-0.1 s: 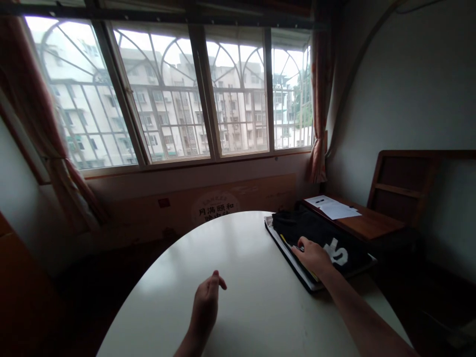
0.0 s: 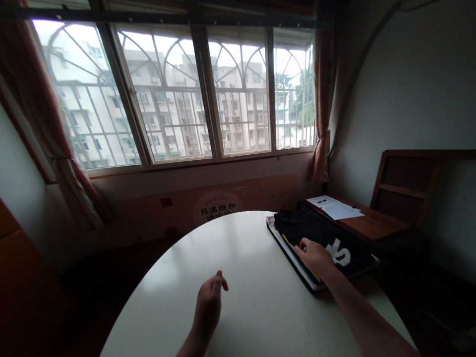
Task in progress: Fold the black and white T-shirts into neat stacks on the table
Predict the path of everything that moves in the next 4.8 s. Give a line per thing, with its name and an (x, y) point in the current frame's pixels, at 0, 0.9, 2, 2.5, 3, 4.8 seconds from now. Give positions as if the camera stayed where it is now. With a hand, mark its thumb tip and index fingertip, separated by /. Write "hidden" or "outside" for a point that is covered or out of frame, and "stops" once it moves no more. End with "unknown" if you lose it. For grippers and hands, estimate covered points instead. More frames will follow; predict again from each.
black T-shirt with yellow and white print: (327, 247) (253, 297) (245, 332) (237, 338) (242, 326) (277, 333)
right hand: (298, 247)/(302, 251) outside (291, 274)/(286, 273) (263, 307)/(245, 303) (287, 279)/(274, 279) outside/(202, 16)

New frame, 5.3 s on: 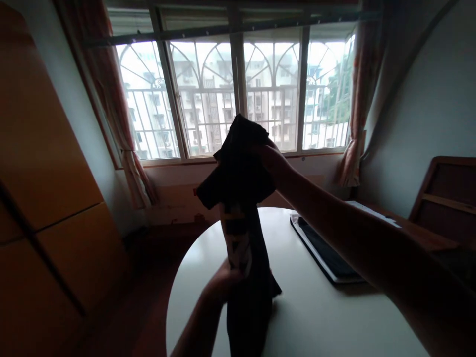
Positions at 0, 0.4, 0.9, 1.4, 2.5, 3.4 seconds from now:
black T-shirt with yellow and white print: (244, 233) (207, 234) (206, 264) (208, 270) stops
black T-shirt with gray print: (331, 256) (331, 256) (331, 256) (339, 242) (303, 292) (303, 292)
left hand: (246, 273)/(259, 248) (199, 297)/(196, 270) (203, 306)/(202, 281) (219, 291)/(221, 275) (278, 273)/(278, 268) (229, 238)/(227, 236)
right hand: (241, 150)/(239, 142) (233, 167)/(234, 164) (242, 229)/(237, 224) (333, 248)/(337, 252) outside (330, 236)/(325, 236)

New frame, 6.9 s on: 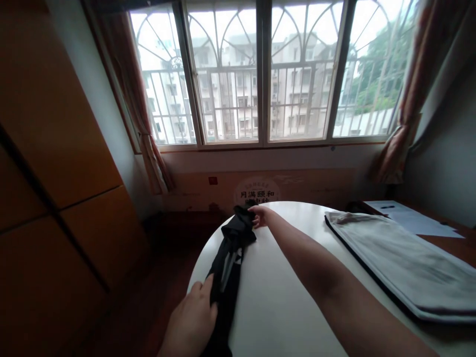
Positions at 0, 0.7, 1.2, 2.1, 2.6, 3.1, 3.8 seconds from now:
off-white T-shirt: (405, 263) (405, 263) (406, 254) (330, 333) (320, 330) (412, 239) hidden
left hand: (208, 299)/(213, 275) (277, 287)/(272, 259) (337, 307)/(336, 309) (319, 272)/(318, 276) (284, 243)/(282, 256) (258, 233)/(251, 231) unknown
right hand: (249, 211)/(252, 209) (381, 236)/(382, 234) (385, 256)/(382, 261) (367, 284)/(352, 261) (405, 254)/(399, 253) outside unknown

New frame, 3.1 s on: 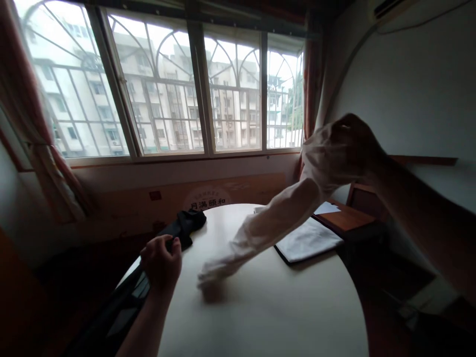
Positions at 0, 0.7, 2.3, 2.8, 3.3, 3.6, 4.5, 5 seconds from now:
off-white T-shirt: (275, 218) (271, 200) (229, 229) (205, 244) (139, 242) (152, 264) (133, 286) (133, 286)
white collared T-shirt: (309, 238) (309, 238) (309, 238) (309, 238) (309, 238) (309, 238) (299, 230) (290, 229)
left hand: (177, 239)/(173, 240) (205, 119)/(230, 138) unknown
right hand: (312, 136)/(321, 136) (279, 19)/outside outside (199, 114)/(204, 120) (181, 181)/(184, 180) (208, 226)/(208, 210) (281, 247)/(283, 243) (265, 261)/(266, 267)

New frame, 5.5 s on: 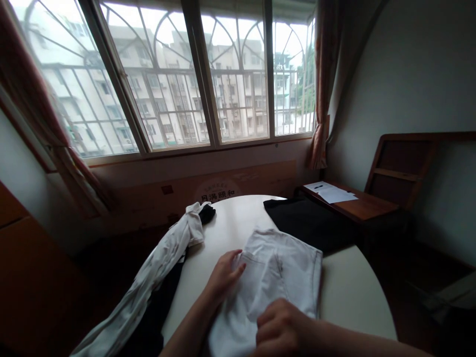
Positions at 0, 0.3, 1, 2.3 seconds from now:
white collared T-shirt: (271, 283) (267, 294) (257, 316) (259, 318)
left hand: (244, 264)/(244, 252) (240, 267)/(245, 262) (247, 263)/(247, 267) (251, 268)/(255, 259)
right hand: (252, 354)/(247, 352) (287, 237)/(282, 225) (249, 306)/(254, 306) (262, 268)/(259, 264)

